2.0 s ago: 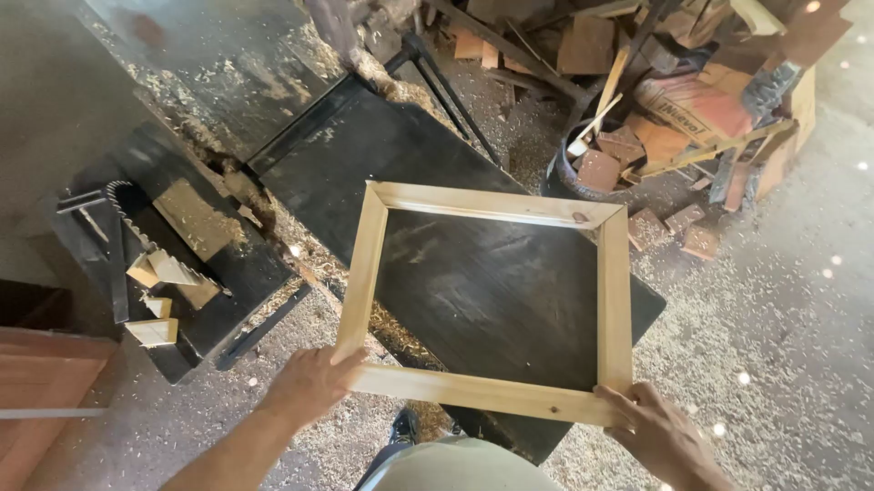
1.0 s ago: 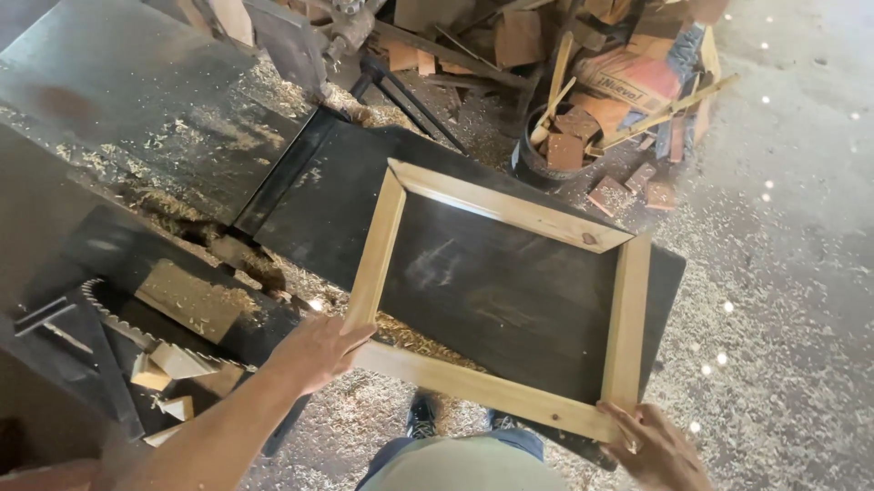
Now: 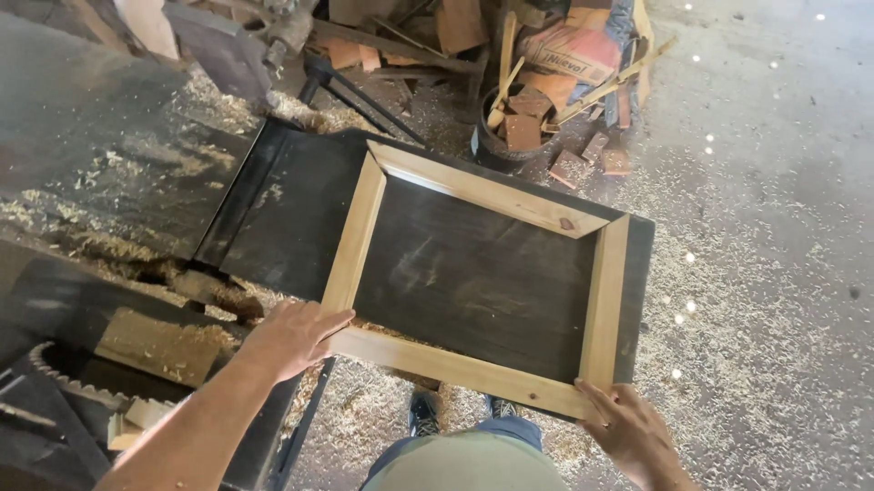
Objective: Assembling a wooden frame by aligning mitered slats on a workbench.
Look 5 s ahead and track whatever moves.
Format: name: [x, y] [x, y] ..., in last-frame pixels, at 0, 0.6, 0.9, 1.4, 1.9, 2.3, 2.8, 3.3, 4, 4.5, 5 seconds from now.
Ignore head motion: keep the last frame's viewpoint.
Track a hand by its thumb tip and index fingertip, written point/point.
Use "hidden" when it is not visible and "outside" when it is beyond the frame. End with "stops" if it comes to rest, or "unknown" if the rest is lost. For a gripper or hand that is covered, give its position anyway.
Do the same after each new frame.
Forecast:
short mitered wooden slat: [355, 236] [360, 232] [361, 223] [366, 215] [371, 215] [367, 217] [359, 219] [359, 217] [359, 218] [370, 214] [359, 212]
long mitered slat with small knot: [457, 370] [455, 360] [454, 352] [456, 345] [456, 342] [455, 345] [457, 347] [460, 348] [459, 348] [468, 347] [455, 346]
short mitered wooden slat: [604, 307] [606, 301] [604, 298] [606, 294] [609, 293] [608, 295] [607, 295] [608, 297] [609, 296] [614, 291] [605, 294]
left hand: [323, 349]/[350, 313] [324, 335]/[348, 302] [321, 323]/[350, 293] [327, 316]/[352, 289] [330, 317]/[354, 286] [326, 321]/[351, 291] [307, 327]/[349, 292] [295, 323]/[351, 291] [295, 317]/[352, 295] [305, 308]/[365, 294] [312, 319]/[353, 294]
right hand: [576, 422]/[577, 379] [574, 415]/[576, 370] [570, 411]/[575, 366] [579, 402]/[577, 362] [581, 402]/[589, 354] [588, 405]/[586, 362] [597, 412]/[581, 369] [595, 416]/[580, 371] [594, 412]/[582, 369] [595, 411]/[583, 365] [596, 414]/[576, 365]

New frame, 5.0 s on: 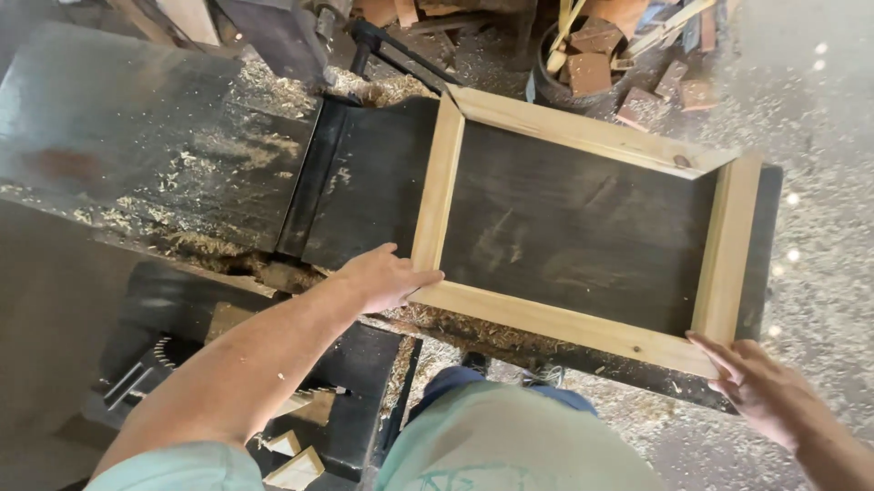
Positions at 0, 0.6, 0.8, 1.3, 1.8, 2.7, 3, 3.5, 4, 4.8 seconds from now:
right hand: [720, 389]/[692, 336] [714, 387]/[689, 337] [713, 378]/[688, 331] [721, 375]/[691, 329] [718, 380]/[691, 333] [712, 397]/[684, 344] [696, 396]/[683, 338] [703, 397]/[682, 344] [691, 393]/[684, 335] [693, 394]/[686, 338]

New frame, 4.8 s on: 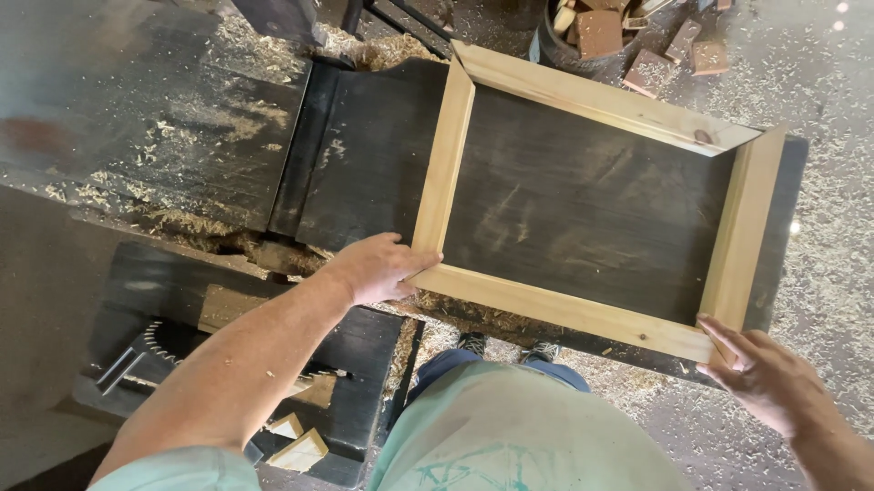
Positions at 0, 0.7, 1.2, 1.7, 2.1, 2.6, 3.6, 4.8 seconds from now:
right hand: [706, 375]/[702, 318] [704, 372]/[703, 315] [704, 370]/[701, 314] [696, 369]/[697, 316] [728, 370]/[707, 312] [744, 370]/[708, 313] [735, 384]/[705, 322] [499, 318]/[490, 264]

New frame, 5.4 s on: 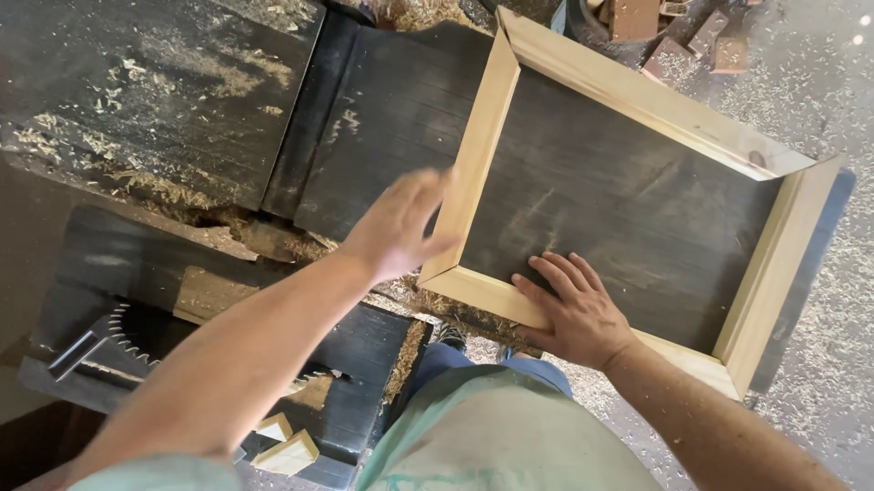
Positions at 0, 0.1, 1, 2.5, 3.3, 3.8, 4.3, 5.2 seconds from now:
left hand: [465, 239]/[452, 180] [483, 210]/[457, 140] [478, 210]/[475, 147] [479, 211]/[476, 148] [481, 211]/[476, 151] [479, 213]/[475, 153] [471, 207]/[470, 152] [473, 208]/[470, 153]

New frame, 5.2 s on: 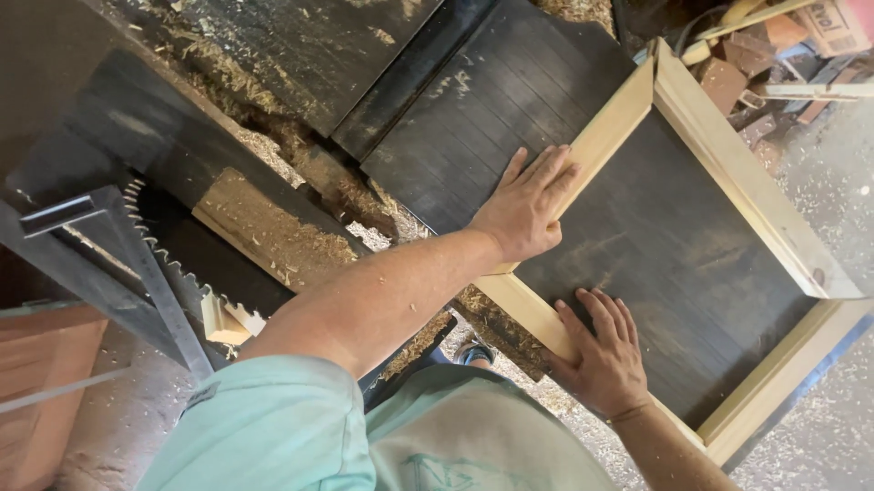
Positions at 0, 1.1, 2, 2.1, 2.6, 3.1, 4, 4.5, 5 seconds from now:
short mitered wooden slat: [584, 161] [606, 164] [604, 184] stops
long mitered slat with small knot: [584, 357] [587, 357] [612, 375] stops
short mitered wooden slat: [782, 378] [782, 378] [782, 378] [782, 378] [782, 378] [782, 378] [822, 380] [842, 393] [842, 393]
left hand: [554, 222]/[577, 167] [570, 223]/[591, 170] [638, 292]/[654, 231] [631, 319]/[690, 278] [652, 342]/[688, 300] [617, 343]/[655, 293] [648, 353]/[666, 300] [647, 353]/[663, 299] [654, 355]/[674, 306]
right hand: [546, 353]/[561, 305] [563, 361]/[583, 307] [601, 382]/[624, 319] [614, 389]/[641, 322] [646, 401]/[684, 330] [662, 377]/[693, 335] [758, 420]/[822, 410] [749, 479]/[777, 439] [717, 486]/[730, 456]

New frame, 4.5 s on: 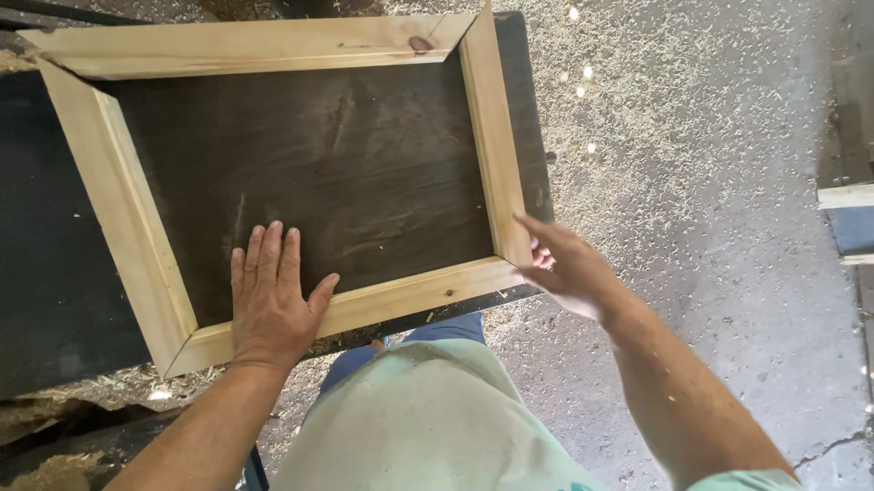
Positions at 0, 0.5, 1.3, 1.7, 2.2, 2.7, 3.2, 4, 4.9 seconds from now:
short mitered wooden slat: [496, 136] [496, 136] [494, 164] [499, 165] [501, 161] [498, 157] [496, 156] [499, 166] [488, 153]
long mitered slat with large knot: [259, 46] [259, 46] [259, 46] [259, 46] [259, 46] [259, 46] [259, 46] [270, 45] [289, 40]
left hand: [339, 279]/[294, 232] [336, 281]/[293, 235] [330, 283]/[287, 238] [325, 282]/[286, 236] [334, 277]/[297, 232] [329, 281]/[288, 226] [296, 136]/[254, 55] [311, 64]/[303, 20] [271, 59]/[328, 11]
right hand: [517, 274]/[515, 217] [527, 289]/[511, 260] [462, 174]/[469, 138] [465, 132]/[474, 103] [471, 126]/[481, 102] [468, 122]/[477, 94] [466, 122]/[474, 92] [472, 122]/[476, 101] [458, 123]/[466, 100]

